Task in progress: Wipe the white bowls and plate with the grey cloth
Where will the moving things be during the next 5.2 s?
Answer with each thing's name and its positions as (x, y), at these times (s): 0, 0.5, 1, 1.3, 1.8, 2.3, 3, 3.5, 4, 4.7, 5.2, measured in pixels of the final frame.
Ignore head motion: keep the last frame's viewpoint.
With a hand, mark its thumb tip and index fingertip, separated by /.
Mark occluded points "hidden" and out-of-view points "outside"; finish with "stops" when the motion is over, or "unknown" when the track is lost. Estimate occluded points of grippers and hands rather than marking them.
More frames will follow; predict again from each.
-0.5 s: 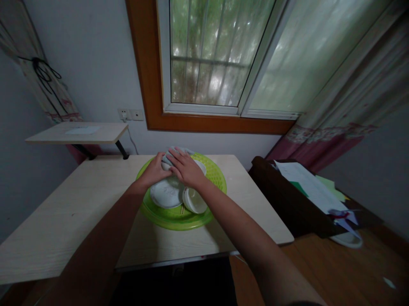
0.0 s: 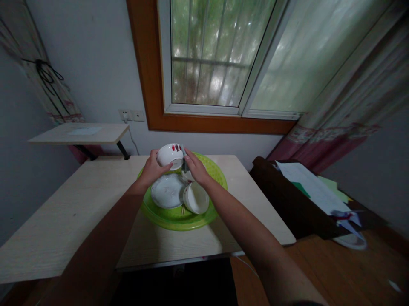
white bowl with red and black pattern: (171, 156) (166, 153) (170, 153) (174, 155) (174, 161) (171, 161) (167, 158) (168, 159) (166, 160) (162, 165) (162, 166)
grey cloth: (185, 162) (168, 156) (180, 167) (190, 158) (188, 156) (177, 155) (175, 155) (176, 156) (171, 159) stops
left hand: (172, 165)/(162, 153) (170, 163)/(159, 153) (171, 162)/(159, 152) (172, 164)/(163, 155) (174, 167)/(168, 152) (170, 163)/(165, 152) (163, 156)/(159, 152) (165, 157)/(160, 152) (163, 157)/(159, 151) (153, 151)/(151, 153) (154, 153)/(153, 154)
right hand: (186, 157)/(183, 148) (173, 169)/(167, 155) (184, 158)/(181, 151) (180, 162)/(186, 147) (181, 162)/(183, 148) (180, 163)/(175, 152) (177, 166)/(172, 157) (178, 166)/(174, 158) (175, 170)/(168, 162) stops

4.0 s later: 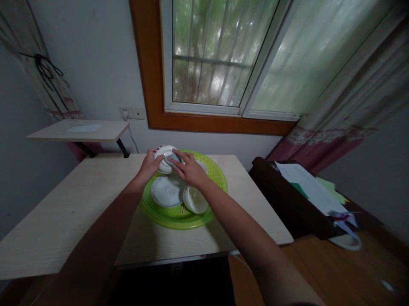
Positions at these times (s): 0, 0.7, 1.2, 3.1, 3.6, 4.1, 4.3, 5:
white bowl with red and black pattern: (166, 158) (162, 164) (162, 164) (180, 166) (178, 166) (175, 165) (176, 165) (172, 163)
grey cloth: (171, 158) (170, 161) (170, 161) (193, 174) (192, 169) (189, 163) (189, 163) (177, 163)
left hand: (163, 155)/(158, 150) (153, 150)/(151, 151) (154, 152)/(153, 152) unknown
right hand: (175, 169)/(168, 160) (175, 170)/(169, 162) (175, 170)/(169, 162) (191, 156)/(186, 160) (192, 159)/(188, 159) (191, 159)/(186, 156) (191, 159)/(186, 157) (179, 175)/(172, 166)

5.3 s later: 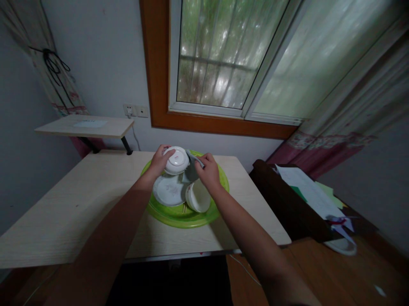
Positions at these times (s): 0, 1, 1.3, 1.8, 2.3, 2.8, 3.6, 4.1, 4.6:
grey cloth: (193, 165) (196, 160) (186, 161) (187, 159) (189, 156) (181, 156) (199, 159) (191, 167) (185, 159)
left hand: (174, 151)/(171, 148) (176, 151)/(177, 153) (175, 151)/(176, 152) (175, 150)/(174, 151) (171, 147)/(175, 148) (168, 144)/(175, 146) (174, 149)/(175, 143) (176, 148)/(184, 155) unknown
right hand: (196, 162)/(192, 159) (193, 161)/(190, 152) (187, 171)/(180, 158) (187, 171)/(182, 155) (191, 167)/(185, 153) (188, 172)/(179, 160) (194, 158)/(190, 160) (185, 170)/(184, 167) (189, 164)/(187, 163)

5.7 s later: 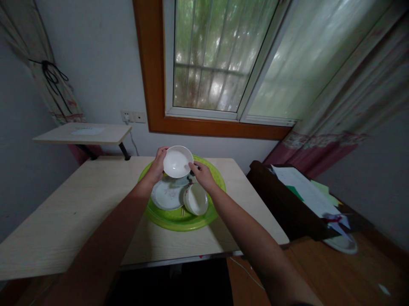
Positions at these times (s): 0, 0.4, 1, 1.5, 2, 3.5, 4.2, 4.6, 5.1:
white bowl with red and black pattern: (178, 162) (179, 161) (177, 159) (179, 167) (180, 166) (179, 168) (180, 166) (179, 170) (180, 164)
grey cloth: (187, 178) (189, 178) (188, 175) (182, 162) (182, 168) (177, 172) (177, 167) (179, 169) (172, 171)
left hand: (166, 150)/(168, 149) (167, 151)/(169, 150) (164, 150)/(165, 149) (173, 156)/(175, 156) (173, 156)/(174, 155) (174, 157)/(176, 159) (172, 156)/(174, 159) (176, 159)/(177, 161) (171, 154)/(173, 156)
right hand: (190, 163)/(187, 166) (191, 161)/(188, 167) (195, 159)/(194, 159) (185, 168)/(183, 165) (177, 178)/(181, 177) (181, 174)/(177, 168) (174, 185)/(172, 176) (173, 181)/(179, 170) (172, 183)/(174, 176)

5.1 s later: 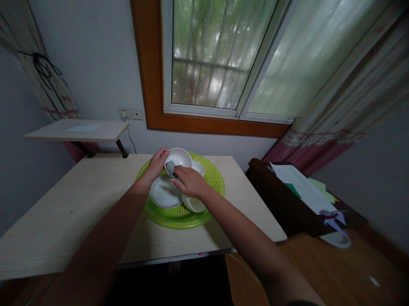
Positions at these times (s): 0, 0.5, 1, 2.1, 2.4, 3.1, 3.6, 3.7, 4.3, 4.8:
white bowl with red and black pattern: (178, 162) (180, 165) (179, 163) (182, 164) (180, 164) (170, 152) (172, 154) (173, 154) (176, 158) (176, 158)
grey cloth: (171, 168) (176, 164) (173, 170) (174, 166) (178, 163) (175, 184) (172, 196) stops
left hand: (169, 152)/(171, 153) (174, 154)/(176, 156) (172, 153)/(174, 154) (175, 154)/(177, 154) (175, 154)/(176, 154) (158, 145)/(160, 143) (158, 145)/(162, 143) (159, 145)/(163, 144) (164, 148)/(168, 150) (164, 147)/(169, 147)
right hand: (171, 181)/(173, 174) (172, 176)/(173, 166) (173, 177)/(175, 178) (174, 171)/(170, 171) (174, 171)/(179, 162) (181, 167)/(183, 181) (184, 168)/(188, 154) (179, 173)/(188, 151) (178, 177)/(187, 153) (178, 177)/(188, 151)

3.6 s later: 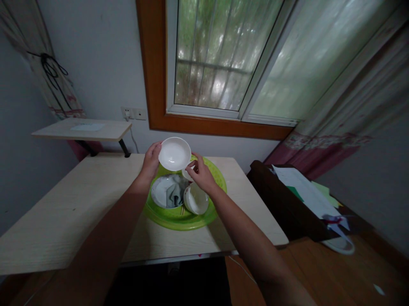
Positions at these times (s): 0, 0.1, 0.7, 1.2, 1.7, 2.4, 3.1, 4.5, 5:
white bowl with red and black pattern: (174, 154) (175, 155) (177, 158) (177, 158) (182, 164) (196, 169) (194, 171) (194, 177) (194, 177)
grey cloth: (174, 193) (174, 193) (174, 193) (174, 193) (174, 193) (174, 193) (174, 193) (172, 196) (187, 188)
white bowl: (196, 199) (196, 199) (196, 199) (196, 199) (196, 199) (196, 199) (195, 200) hidden (173, 161)
left hand: (161, 145)/(165, 143) (161, 146)/(165, 144) (167, 148)/(170, 150) (166, 147)/(171, 147) (174, 150)/(177, 152) (191, 180)/(186, 185) (188, 191)/(189, 193) unknown
right hand: (186, 169)/(190, 155) (181, 173)/(190, 152) (179, 177)/(189, 154) (180, 178)/(190, 152) (195, 160)/(193, 167) (209, 168)/(210, 169) (209, 172)/(208, 170) (172, 191)/(170, 191) (183, 178)/(185, 175)

